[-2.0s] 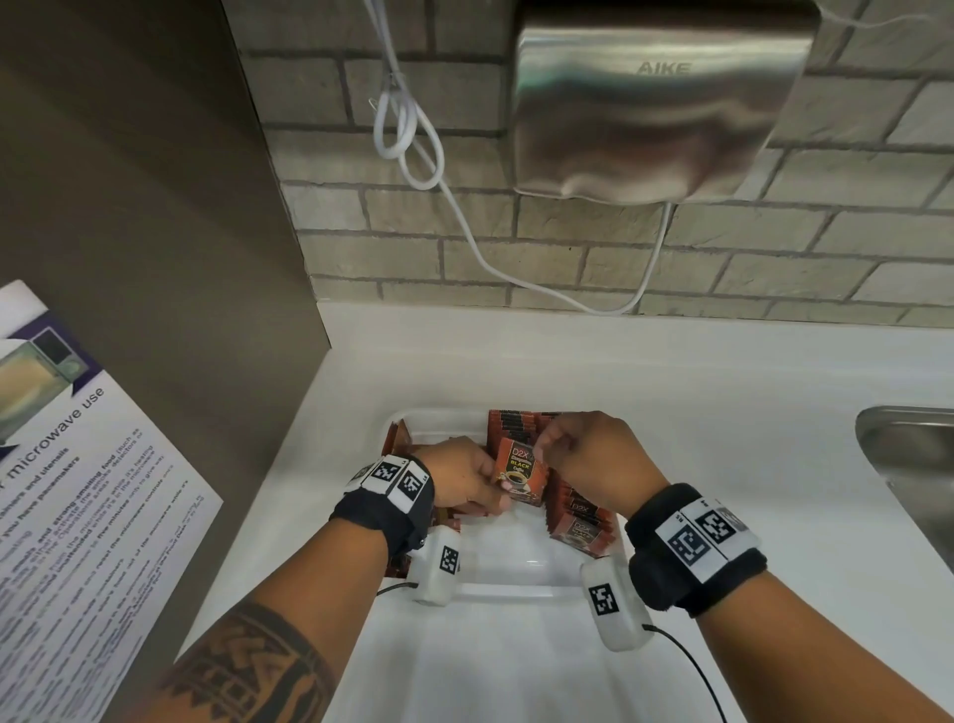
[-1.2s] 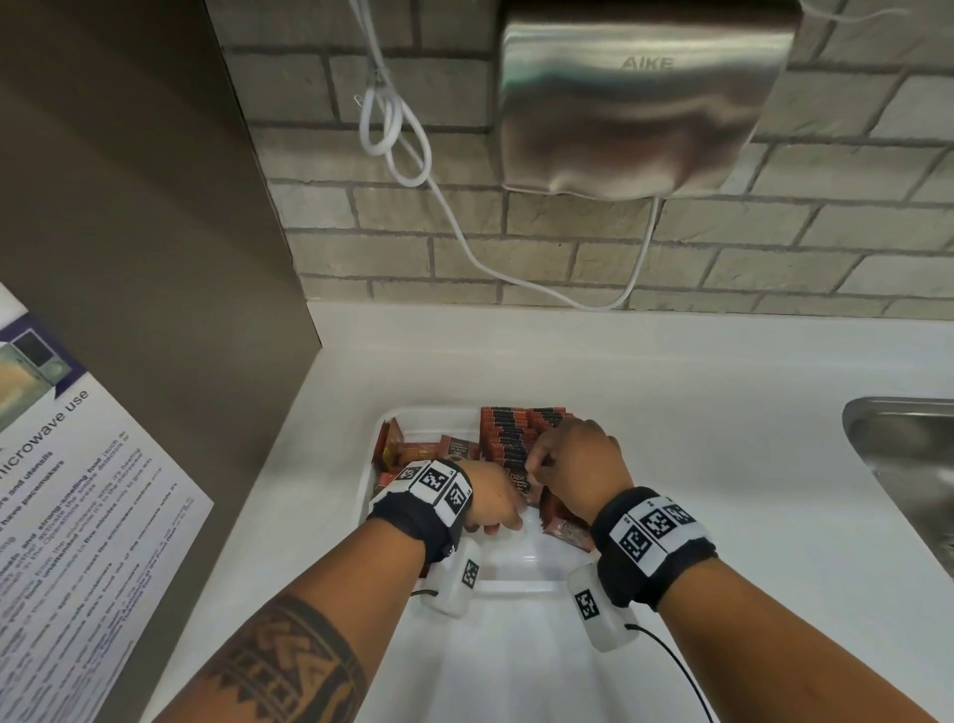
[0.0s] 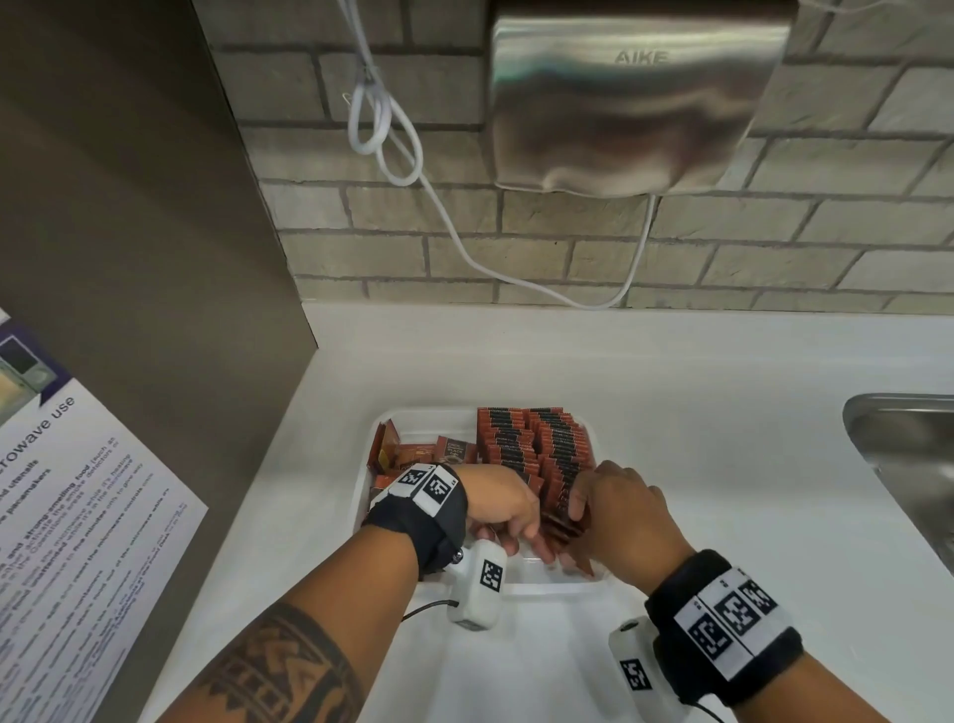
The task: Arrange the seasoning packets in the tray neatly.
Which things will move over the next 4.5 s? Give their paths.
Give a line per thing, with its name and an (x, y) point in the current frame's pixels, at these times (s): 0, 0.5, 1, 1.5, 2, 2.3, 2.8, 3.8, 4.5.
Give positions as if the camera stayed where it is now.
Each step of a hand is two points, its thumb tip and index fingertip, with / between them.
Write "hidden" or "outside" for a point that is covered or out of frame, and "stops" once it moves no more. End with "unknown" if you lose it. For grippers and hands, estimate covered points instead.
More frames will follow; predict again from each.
orange and black seasoning packet: (569, 549) (571, 531) (574, 529) (573, 534) hidden hidden hidden hidden (567, 526)
orange packet with yellow stripe: hidden hidden hidden hidden hidden hidden hidden (440, 421) (406, 407)
bunch of orange seasoning packets: hidden hidden hidden hidden hidden (416, 502) (416, 502) (416, 502) (398, 492)
left hand: (507, 533)/(521, 533) (518, 536)/(553, 556) (528, 546)/(559, 566) (525, 542)/(553, 563) (437, 474)/(439, 486) (409, 454)/(426, 454) (410, 474)/(419, 438) (398, 427)/(399, 442) (372, 415)/(381, 419)
right hand: (561, 540)/(571, 513) (572, 505)/(575, 500) (580, 506)/(574, 499) (575, 505)/(571, 498) (478, 520)/(483, 515) (420, 497)/(443, 471) (427, 474)/(434, 459) (423, 450)/(411, 451) (393, 494)/(397, 491)

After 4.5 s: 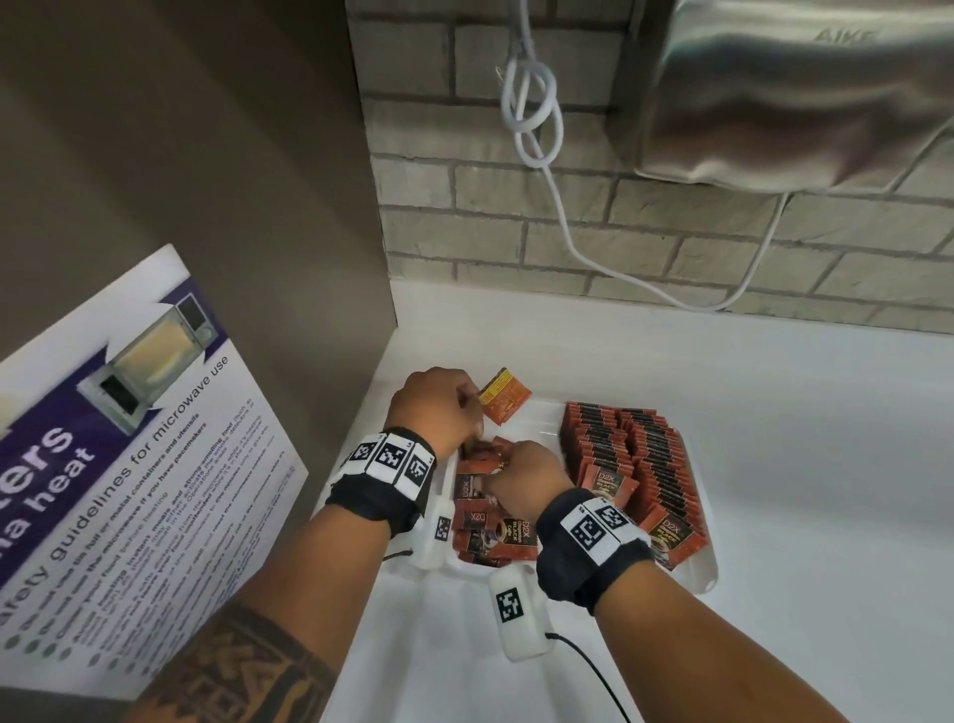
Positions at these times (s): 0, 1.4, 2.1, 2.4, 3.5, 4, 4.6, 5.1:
orange packet with yellow stripe: (504, 395) (503, 408) (498, 397) (503, 399) (551, 495) stops
bunch of orange seasoning packets: (479, 477) (485, 488) (507, 468) (506, 463) (545, 414) (554, 403) (535, 409) (550, 428)
left hand: (472, 399)/(480, 405) (472, 407)/(476, 409) (473, 403)/(474, 410) (491, 420)/(482, 419) (538, 367)/(515, 337) (581, 421)/(590, 356) (550, 412)/(563, 369) (595, 419)/(592, 402)
right hand: (486, 480)/(487, 477) (487, 501)/(498, 506) (514, 467)/(519, 467) (505, 450)/(499, 440) (555, 398)/(547, 396) (579, 374)/(576, 365) (614, 389)/(615, 392) (573, 459)/(574, 411)

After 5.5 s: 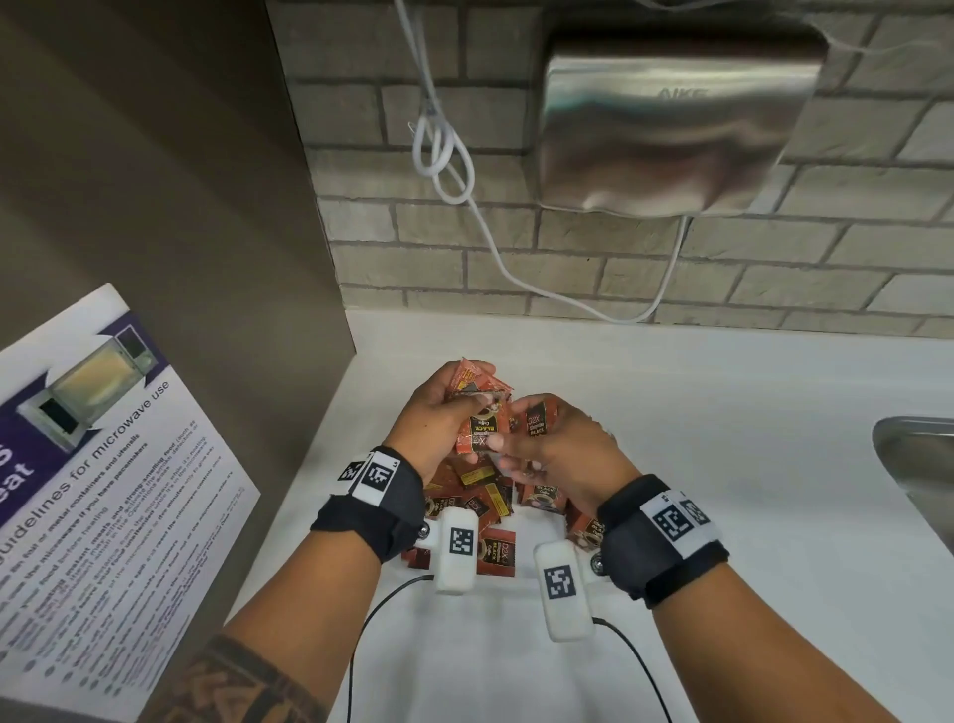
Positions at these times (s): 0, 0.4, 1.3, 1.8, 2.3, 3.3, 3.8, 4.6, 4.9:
bunch of orange seasoning packets: (483, 411) (502, 427) (539, 420) (535, 414) (515, 442) (540, 432) (517, 414) (514, 422) (520, 422)
left hand: (487, 393)/(493, 371) (521, 444)/(508, 401) (482, 399)/(476, 400) (482, 416)/(490, 399) (488, 409)/(509, 398) (553, 461)/(575, 387) (538, 395)/(535, 360) (549, 444)/(539, 416) (554, 452)/(536, 415)
right hand: (489, 439)/(507, 411) (518, 396)/(543, 373) (518, 431)/(512, 396) (513, 408)/(518, 384) (524, 374)/(495, 410) (522, 413)/(508, 406) (529, 405)/(516, 399) (537, 397)/(533, 398) (547, 394)/(541, 402)

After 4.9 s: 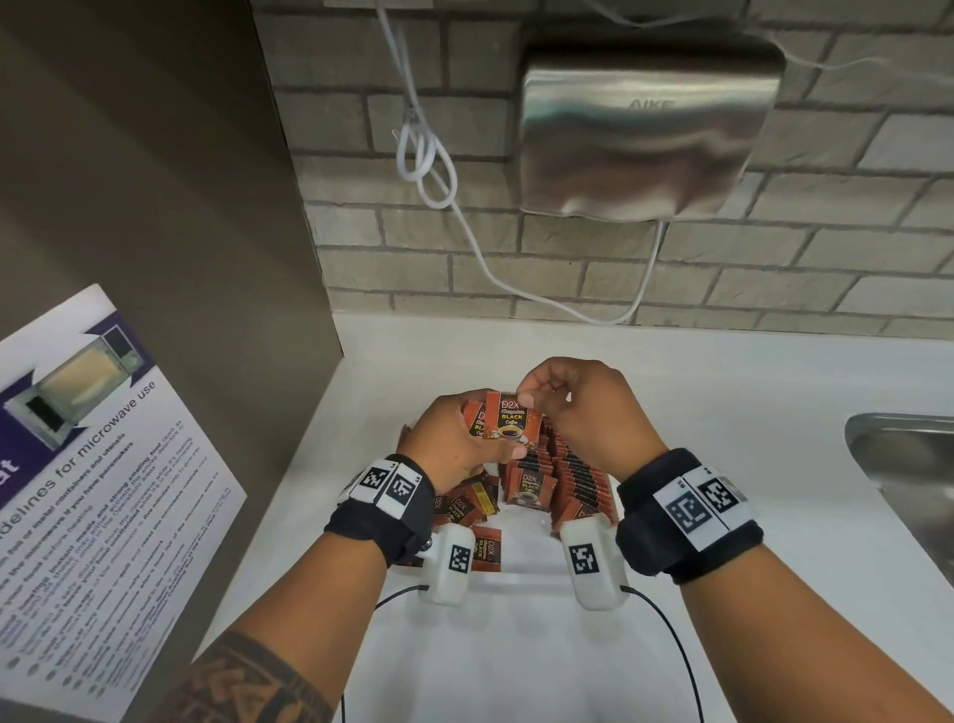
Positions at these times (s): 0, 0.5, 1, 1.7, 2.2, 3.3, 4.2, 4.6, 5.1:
bunch of orange seasoning packets: (502, 419) (461, 430) (517, 509) (520, 513) (502, 467) (520, 516) (521, 514) (519, 511) (508, 471)
orange and black seasoning packet: (513, 419) (525, 437) (528, 485) (533, 487) (536, 498) hidden hidden hidden hidden
orange and black seasoning packet: hidden hidden hidden hidden (513, 470) (530, 488) (530, 488) (532, 488) (533, 496)
left hand: (536, 447)/(518, 413) (502, 448)/(488, 432) (523, 537)/(517, 524) (520, 532)/(509, 532) (526, 492)/(523, 486) (530, 540)/(502, 538) (531, 532)/(506, 529) (526, 531)/(504, 529) (529, 500)/(518, 490)
right hand: (528, 391)/(522, 399) (547, 416)/(538, 421) (536, 476)/(524, 475) (538, 478)/(539, 474) (522, 459)/(525, 453) (543, 468)/(536, 478) (538, 480)/(538, 477) (543, 476)/(537, 471) (520, 455)/(525, 452)

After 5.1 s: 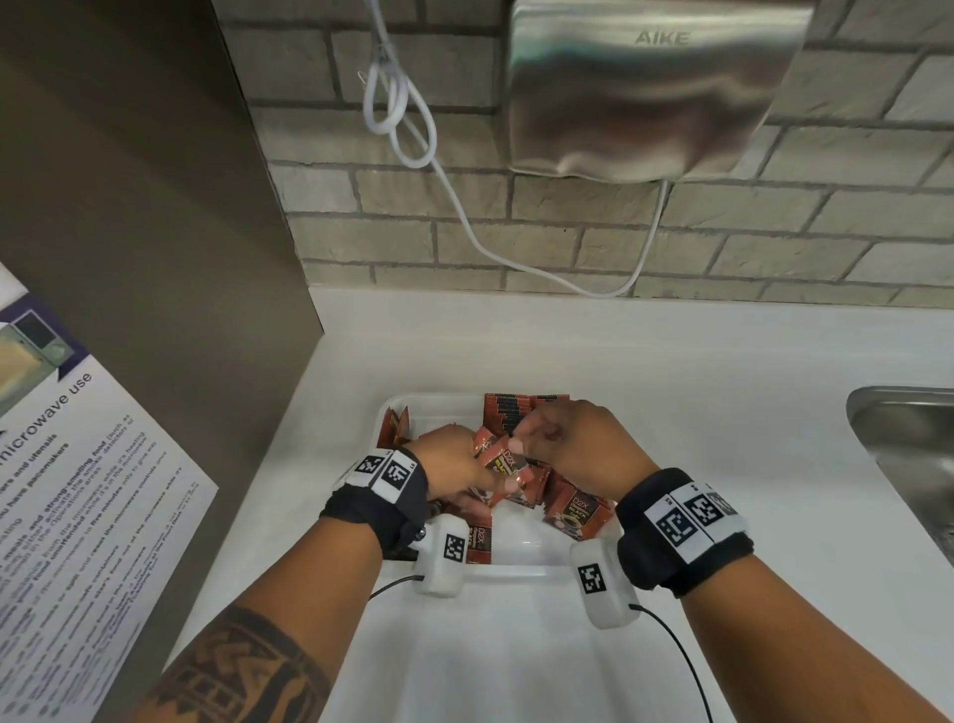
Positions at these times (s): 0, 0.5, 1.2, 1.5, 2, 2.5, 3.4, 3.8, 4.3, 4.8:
bunch of orange seasoning packets: (498, 458) (457, 441) (517, 503) (516, 503) (500, 462) (479, 431) (515, 508) (514, 505) hidden hidden
orange and black seasoning packet: (505, 462) (508, 447) (525, 480) (524, 481) (529, 487) (529, 487) hidden hidden hidden hidden
orange and black seasoning packet: hidden hidden hidden hidden (506, 465) (505, 443) (524, 482) (524, 481) hidden hidden
orange and black seasoning packet: hidden hidden hidden hidden hidden hidden hidden hidden (506, 457) (520, 487)
left hand: (520, 488)/(509, 476) (490, 473)/(454, 478) (535, 526)/(499, 531) (535, 525)/(501, 528) (517, 492)/(522, 484) (514, 480)/(515, 449) (527, 531)/(503, 515) (526, 532)/(502, 527) (521, 496)/(535, 486) (502, 523)/(477, 534)
right hand: (511, 441)/(515, 438) (536, 423)/(525, 434) (533, 472)/(530, 473) (533, 474)/(530, 467) (519, 440)/(519, 441) (519, 420)/(517, 421) (529, 471)/(526, 478) (524, 474)/(530, 473) (521, 444)/(524, 450) (533, 474)/(537, 485)

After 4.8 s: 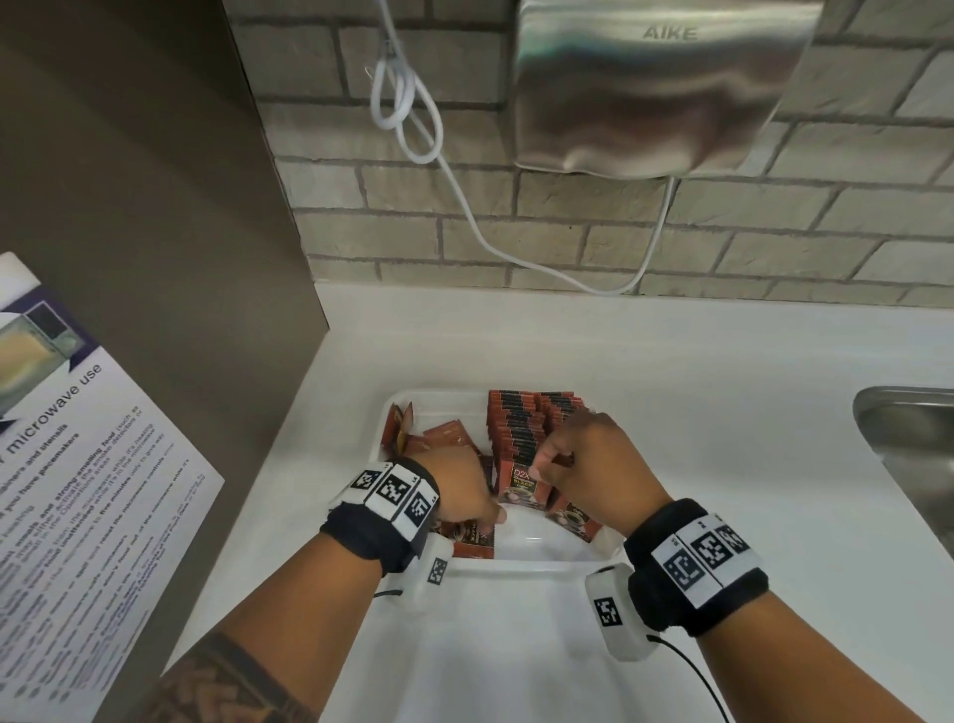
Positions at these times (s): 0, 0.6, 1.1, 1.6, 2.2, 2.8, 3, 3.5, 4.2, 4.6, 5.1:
orange packet with yellow stripe: hidden hidden (469, 482) (469, 482) (469, 482) (469, 482) (469, 482) (469, 482) (446, 491) hidden hidden
orange and black seasoning packet: (473, 538) (473, 538) (473, 538) (458, 533) (450, 526) (453, 523) (449, 526) (448, 522) stops
plain orange seasoning packet: (449, 434) (449, 434) (449, 434) (449, 434) (449, 434) (445, 431) hidden hidden hidden (407, 417) (410, 417)
left hand: (505, 518)/(481, 529) (527, 528)/(528, 518) (473, 479)/(472, 493) (448, 488)/(485, 468) (438, 503)/(484, 467) (444, 491)/(479, 467) (443, 494)/(473, 455) (436, 480)/(464, 471) (434, 498)/(453, 472) (435, 485)/(449, 493) (439, 485)/(461, 492)
right hand: (536, 470)/(541, 481) (539, 485)/(535, 479) (525, 475)/(519, 486) (482, 539)/(488, 539) (465, 525)/(461, 519) (462, 527)/(465, 515) (462, 525)/(464, 512) (452, 526)/(448, 507) (462, 524)/(460, 514) (471, 523)/(467, 513) (463, 523)/(470, 500)

